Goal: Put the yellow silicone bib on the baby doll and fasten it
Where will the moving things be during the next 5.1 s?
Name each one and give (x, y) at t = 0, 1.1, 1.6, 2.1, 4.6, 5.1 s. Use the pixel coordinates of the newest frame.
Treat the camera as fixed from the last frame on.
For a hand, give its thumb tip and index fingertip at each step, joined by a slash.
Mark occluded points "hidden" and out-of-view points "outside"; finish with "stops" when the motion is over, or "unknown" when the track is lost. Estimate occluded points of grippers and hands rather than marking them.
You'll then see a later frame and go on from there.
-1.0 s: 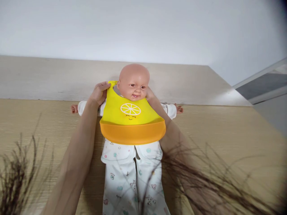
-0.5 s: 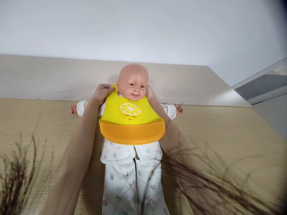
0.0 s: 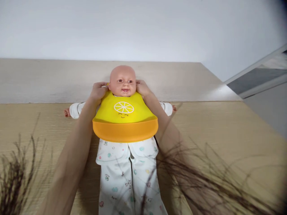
yellow silicone bib: (124, 116) (118, 113) (118, 113) (118, 109) (121, 113) (121, 113)
baby doll in white pajamas: (127, 140) (122, 137) stops
right hand: (129, 85)/(126, 86) (132, 88)/(129, 89) (130, 86)/(130, 89) (132, 91)/(131, 92) (149, 123)/(153, 131) (147, 122)/(151, 130)

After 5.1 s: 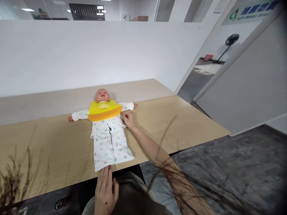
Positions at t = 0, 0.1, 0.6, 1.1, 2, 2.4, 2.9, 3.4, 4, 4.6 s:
left hand: (110, 177)/(113, 167) (111, 172)/(112, 163) (112, 172)/(112, 165) (114, 167)/(115, 163) (110, 167)/(114, 167) (116, 163)/(114, 165) (117, 168)/(114, 161) (116, 177)/(117, 169) (115, 173)/(114, 161) (111, 174)/(113, 163)
right hand: (122, 114)/(125, 118) (121, 115)/(124, 118) (121, 115)/(123, 118) (121, 115)/(123, 118) (121, 115)/(123, 118) (120, 115)/(123, 119) (120, 116)/(123, 119) (133, 134)/(132, 136) (124, 179)/(119, 165) (119, 174)/(115, 162)

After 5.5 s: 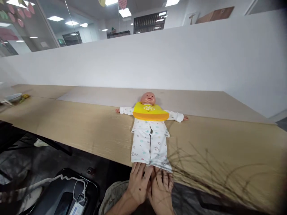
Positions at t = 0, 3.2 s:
left hand: (147, 179)/(153, 166) (141, 178)/(149, 173)
right hand: (152, 180)/(148, 166) (174, 164)/(169, 156)

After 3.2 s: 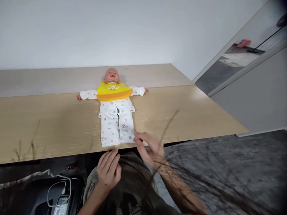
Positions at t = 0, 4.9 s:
left hand: (114, 159)/(119, 152) (101, 80)/(101, 81)
right hand: (137, 137)/(132, 132) (125, 78)/(124, 80)

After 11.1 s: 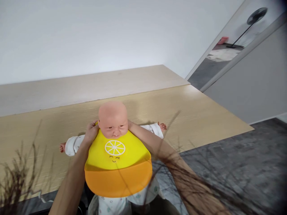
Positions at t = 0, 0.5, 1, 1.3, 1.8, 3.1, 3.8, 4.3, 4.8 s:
left hand: (105, 124)/(104, 125) (99, 122)/(100, 120) (101, 122)/(101, 120) (102, 122)/(101, 122) (101, 122)/(100, 121) (97, 126)/(92, 118) (93, 123)/(93, 119) (94, 122)/(95, 120) (83, 118)/(89, 120)

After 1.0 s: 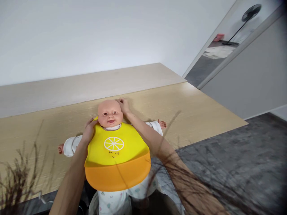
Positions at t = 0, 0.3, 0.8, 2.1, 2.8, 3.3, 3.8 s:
left hand: (100, 121)/(100, 119) (100, 121)/(99, 121) (100, 121)/(98, 121) (95, 125)/(90, 118) (92, 122)/(91, 118) (93, 122)/(93, 119) (81, 118)/(88, 119)
right hand: (118, 100)/(116, 103) (118, 101)/(116, 104) (116, 100)/(118, 103) (94, 118)/(91, 119) (93, 121)/(89, 115) unknown

